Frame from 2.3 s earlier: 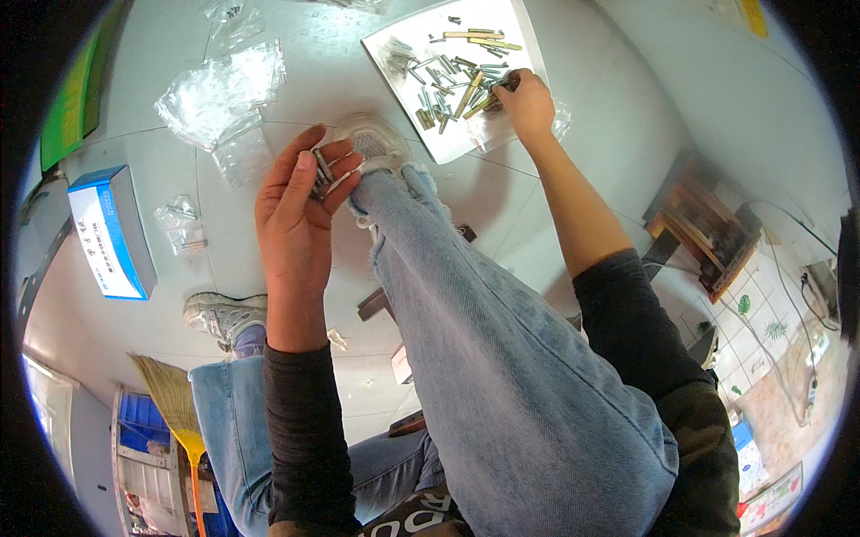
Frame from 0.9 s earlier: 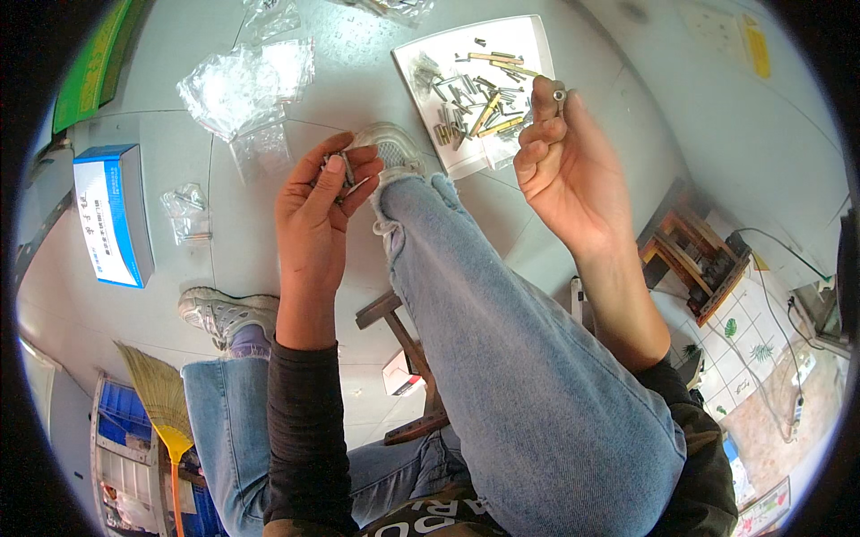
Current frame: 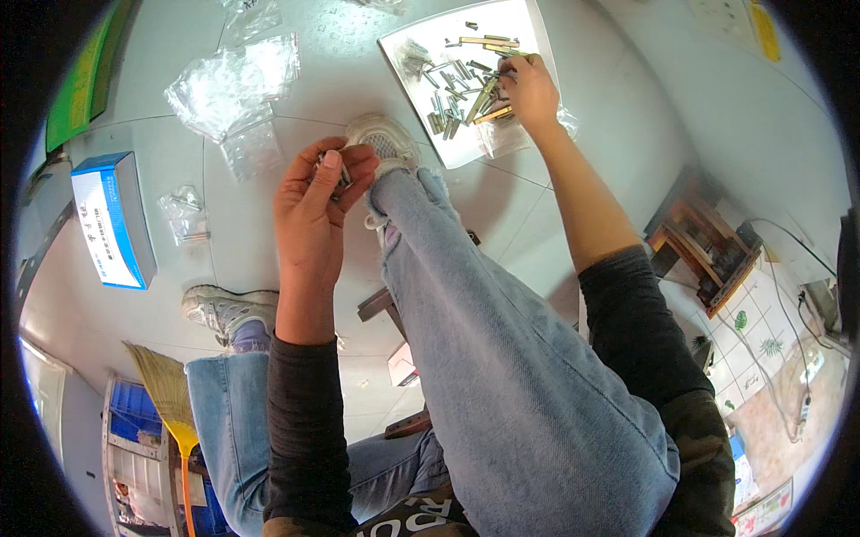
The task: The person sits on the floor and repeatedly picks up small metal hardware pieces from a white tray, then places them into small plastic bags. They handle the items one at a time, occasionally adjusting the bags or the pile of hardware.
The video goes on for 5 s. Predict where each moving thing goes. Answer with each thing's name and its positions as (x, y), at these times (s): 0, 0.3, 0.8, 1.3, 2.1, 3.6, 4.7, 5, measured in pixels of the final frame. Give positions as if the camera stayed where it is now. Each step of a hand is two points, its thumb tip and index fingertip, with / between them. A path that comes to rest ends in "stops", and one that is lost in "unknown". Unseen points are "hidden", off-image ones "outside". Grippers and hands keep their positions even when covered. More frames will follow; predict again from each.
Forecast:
bunch of small silver metal pieces: (336, 172) (330, 172) (323, 174) (323, 175) hidden (327, 177) (322, 180) (320, 180)
short silver metal sleeve: hidden (512, 73) (513, 56) (503, 98) (507, 97) hidden hidden hidden
right hand: (502, 80)/(506, 69) (505, 79)/(510, 68) (542, 63)/(517, 45) (511, 103)/(505, 94) (502, 96)/(516, 96) (500, 99)/(508, 94) (516, 132)/(526, 121) (496, 150)/(508, 139)

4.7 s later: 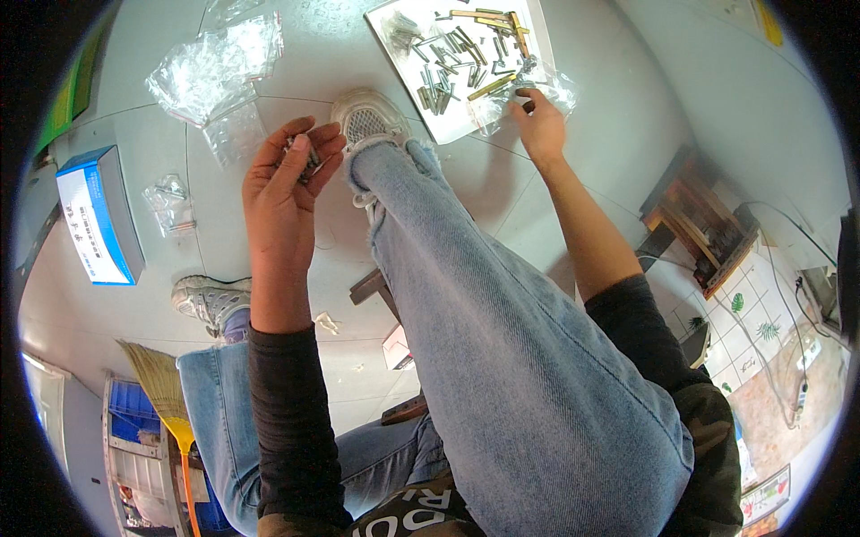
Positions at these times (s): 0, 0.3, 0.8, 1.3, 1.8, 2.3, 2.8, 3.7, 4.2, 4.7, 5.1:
bunch of small silver metal pieces: (306, 157) (304, 158) (310, 157) (329, 135) (314, 137) (371, 111) hidden hidden hidden (121, 434) (144, 410)
silver metal bar: hidden hidden (504, 93) (521, 60) (475, 85) (408, 100) hidden hidden hidden hidden hidden
small clear zip bag: hidden hidden hidden hidden hidden hidden (263, 38) (83, 440) (130, 482) (112, 426) (147, 385)
left hand: (296, 137)/(309, 121) (295, 139)/(308, 123) (302, 137)/(315, 121) (326, 114)/(343, 100) (321, 116)/(336, 101) (350, 83)/(387, 67) (233, 181)/(254, 170) (165, 495)/(137, 500) (155, 481)/(149, 463) (124, 438)/(120, 427) (142, 399)/(128, 368)
right hand: (510, 107)/(519, 96) (489, 125)/(501, 114) (486, 101)/(510, 92) (532, 65)/(511, 53) (491, 81)/(475, 43) (448, 71)/(456, 33) (275, 44)/(277, 10) unknown

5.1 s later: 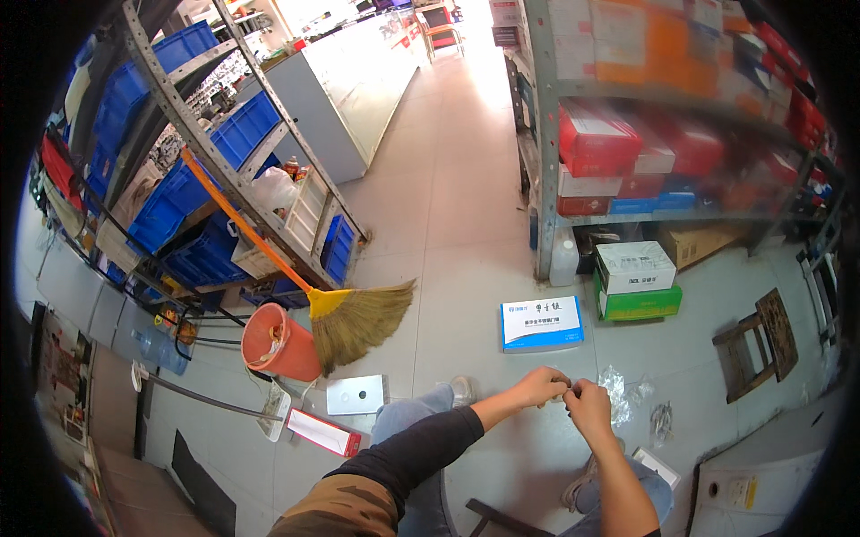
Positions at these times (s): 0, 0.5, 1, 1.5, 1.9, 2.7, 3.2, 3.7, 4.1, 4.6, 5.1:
bunch of small silver metal pieces: (562, 387) (555, 407) (548, 409) (549, 418) (552, 421) (575, 393) (570, 390) (569, 386) (663, 401) (626, 436) (629, 449)
small clear zip bag: (570, 395) (561, 417) (556, 419) (551, 424) (553, 424) (577, 378) (571, 383) (572, 381) (668, 394) (635, 431) (629, 451)
left hand: (562, 386)/(569, 382) (556, 416)/(558, 415) (544, 418)/(552, 414) (544, 423)/(550, 417) (541, 414)/(550, 407) (571, 372)/(573, 363) (566, 377)/(566, 367) (565, 375)/(562, 368) (560, 382)/(566, 364) (528, 411)/(539, 395) (546, 419)/(540, 405)
right hand: (570, 392)/(574, 396) (561, 414)/(564, 416) (561, 416)/(561, 422) (556, 421)/(557, 426) (558, 418)/(559, 424) (593, 367)/(592, 362) (577, 378)/(577, 373) (586, 377)/(587, 375) (685, 381)/(685, 378) (641, 440)/(640, 443) (651, 463)/(649, 470)

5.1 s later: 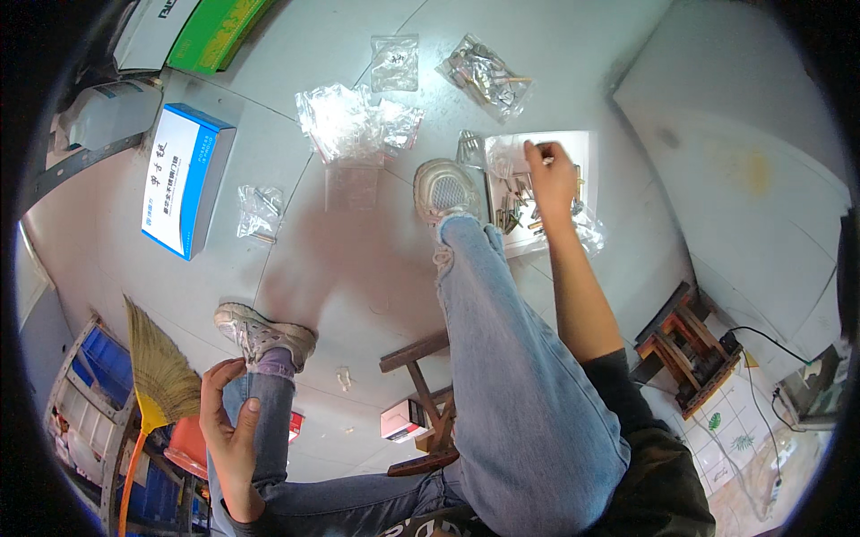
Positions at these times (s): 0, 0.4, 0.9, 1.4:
right hand: (525, 147)/(533, 153) (519, 83)/(524, 82) (545, 110)/(549, 96) (494, 116)/(500, 90)

